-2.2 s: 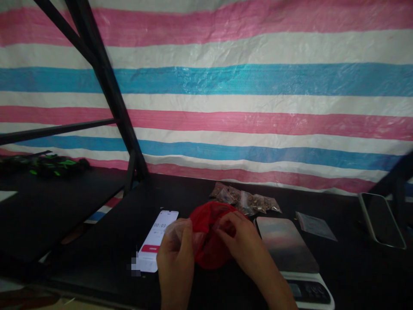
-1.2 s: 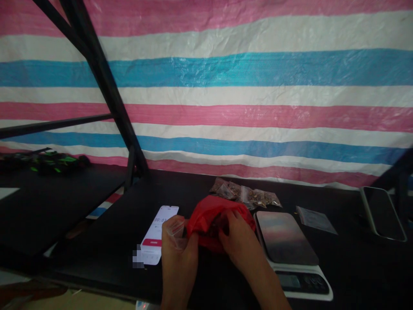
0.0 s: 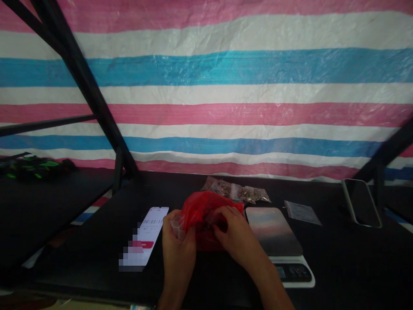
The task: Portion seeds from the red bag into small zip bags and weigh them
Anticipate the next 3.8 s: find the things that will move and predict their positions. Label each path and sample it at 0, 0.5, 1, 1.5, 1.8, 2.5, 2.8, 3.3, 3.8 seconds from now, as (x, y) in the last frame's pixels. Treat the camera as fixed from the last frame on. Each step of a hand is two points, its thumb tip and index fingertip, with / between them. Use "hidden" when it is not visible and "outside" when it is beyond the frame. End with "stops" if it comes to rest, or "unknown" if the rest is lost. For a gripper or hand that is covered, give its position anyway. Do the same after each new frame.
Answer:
red plastic bag of seeds: (209, 219) (211, 218) (212, 221) (209, 221) (211, 221) (212, 225) (209, 224) (210, 226) (216, 227)
small clear zip bag: (178, 226) (188, 232) (195, 246) (196, 249) (188, 244) (187, 235) (184, 226) (181, 226) (196, 237)
left hand: (193, 218)/(184, 213) (202, 226)/(190, 215) (204, 244)/(185, 222) (208, 242)/(187, 229) (201, 242)/(182, 224) (207, 231)/(190, 217) (205, 227)/(191, 213) (202, 228)/(189, 211) (207, 245)/(190, 213)
right hand: (220, 225)/(212, 220) (222, 231)/(216, 225) (227, 232)/(221, 223) (227, 241)/(219, 234) (221, 238)/(217, 231) (223, 233)/(218, 219) (219, 234)/(216, 222) (220, 229)/(215, 223) (230, 238)/(217, 218)

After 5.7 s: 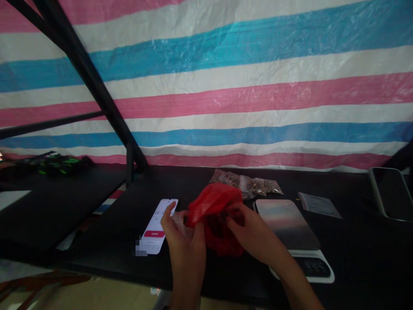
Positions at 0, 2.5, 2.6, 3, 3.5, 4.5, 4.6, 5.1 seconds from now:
red plastic bag of seeds: (216, 217) (204, 224) stops
small clear zip bag: (183, 223) hidden (217, 228) hidden hidden (208, 231) (211, 230) (210, 246)
small clear scoop cup: (231, 215) (231, 211) (227, 213) (220, 218) (218, 217) (216, 221) (220, 220) (215, 223)
right hand: (229, 218)/(224, 214) (235, 211)/(229, 206) (232, 214)/(225, 208) (225, 228)/(213, 219) (221, 224)/(204, 214) (217, 232)/(204, 214) (218, 233)/(206, 217) (217, 224)/(208, 218)

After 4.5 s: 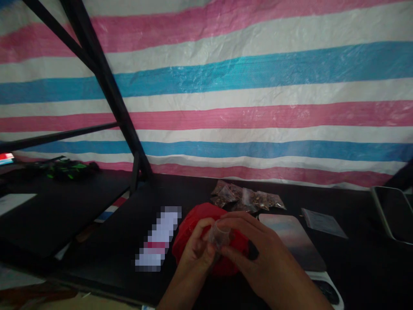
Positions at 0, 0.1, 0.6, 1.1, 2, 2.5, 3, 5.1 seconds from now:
red plastic bag of seeds: (206, 238) (206, 238) (206, 236) (212, 232) (214, 234) (211, 231) (211, 227) (208, 223)
small clear zip bag: (214, 245) (216, 244) (214, 261) (212, 280) (183, 251) (199, 269) (185, 257) (196, 245)
small clear scoop cup: (221, 235) (225, 234) (219, 237) (224, 228) (221, 221) (215, 228) (216, 221) (214, 223)
right hand: (222, 246)/(210, 227) (223, 248)/(212, 230) (220, 238)/(211, 231) (224, 236)/(214, 224) (222, 228)/(220, 218) (220, 232)/(214, 225) (218, 228)/(213, 214) (215, 228)/(212, 221)

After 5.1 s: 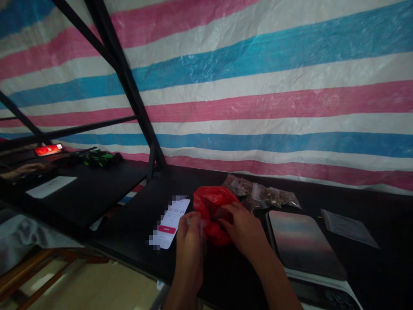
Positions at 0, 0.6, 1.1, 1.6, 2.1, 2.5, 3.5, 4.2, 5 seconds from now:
red plastic bag of seeds: (215, 214) (222, 214) (223, 210) (221, 213) (220, 211) (218, 214) (214, 217) (216, 216) (215, 223)
small clear zip bag: (201, 232) (208, 238) (203, 232) (194, 224) (192, 220) (187, 221) (186, 227) stops
small clear scoop cup: (221, 214) (226, 219) (230, 215) (229, 212) (223, 213) (228, 220) (222, 219) (224, 223) (222, 215)
left hand: (201, 212)/(198, 214) (206, 217)/(203, 218) (204, 211)/(199, 211) (214, 212)/(198, 209) (209, 220)/(197, 206) (205, 218)/(192, 207) (201, 219)/(192, 212) (202, 217)/(193, 211) (204, 227)/(197, 214)
right hand: (222, 219)/(219, 212) (229, 224)/(228, 217) (225, 217)/(223, 216) (227, 213)/(227, 207) (224, 220)/(221, 209) (225, 221)/(221, 216) (221, 219)/(216, 217) (221, 226)/(218, 220) (226, 213)/(223, 210)

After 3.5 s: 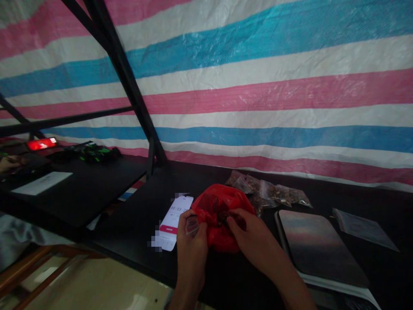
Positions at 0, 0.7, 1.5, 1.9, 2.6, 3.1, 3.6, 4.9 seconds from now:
red plastic bag of seeds: (221, 216) (223, 216) (222, 223) (221, 223) (223, 224) (224, 225) (227, 223) (229, 216)
small clear zip bag: (192, 227) (192, 227) (194, 230) (189, 228) (194, 223) (194, 222) (193, 225) (199, 211)
small clear scoop cup: (229, 218) (231, 223) (229, 214) (234, 213) (236, 216) (244, 215) (242, 215) (242, 213)
left hand: (208, 218)/(197, 210) (209, 217)/(198, 210) (211, 228)/(203, 213) (209, 230)/(198, 211) (210, 231)/(203, 208) (208, 232)/(202, 208) (208, 237)/(206, 209) (210, 225)/(212, 203)
right hand: (228, 218)/(223, 216) (229, 226)/(225, 219) (234, 212)/(230, 208) (235, 216)/(231, 209) (233, 217)/(230, 214) (240, 212)/(235, 211) (241, 216)/(237, 210) (239, 211)/(240, 208)

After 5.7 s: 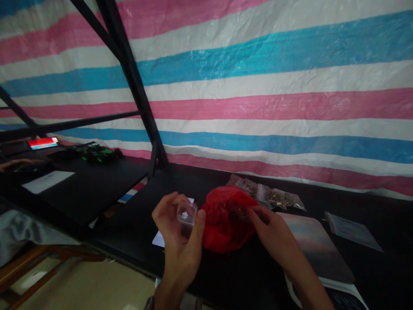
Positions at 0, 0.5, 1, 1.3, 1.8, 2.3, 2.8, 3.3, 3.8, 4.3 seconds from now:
red plastic bag of seeds: (227, 219) (232, 218) (232, 218) (232, 218) (234, 221) (220, 223) (218, 211) (215, 208) (222, 209) (222, 207)
small clear zip bag: (187, 217) (228, 226) (224, 227) (218, 225) (203, 223) (232, 270) (224, 249) (213, 233) stops
small clear scoop cup: (244, 214) (240, 212) (232, 217) (242, 201) (246, 213) (248, 211) (233, 215) (225, 204) (239, 206) (237, 204)
left hand: (203, 210)/(178, 196) (237, 227)/(225, 202) (233, 225)/(221, 203) (227, 219)/(212, 201) (211, 216)/(205, 205) (239, 251)/(224, 249) (228, 238)/(216, 227) (220, 227)/(210, 214) (215, 232)/(209, 214) (217, 232)/(209, 215)
right hand: (247, 207)/(240, 212) (247, 211)/(240, 206) (237, 224)/(228, 208) (243, 204)/(242, 198) (243, 209)/(244, 204) (243, 213)/(241, 202) (236, 220)/(230, 213) (227, 209)/(221, 197) (243, 212)/(235, 199) (241, 210)/(232, 197)

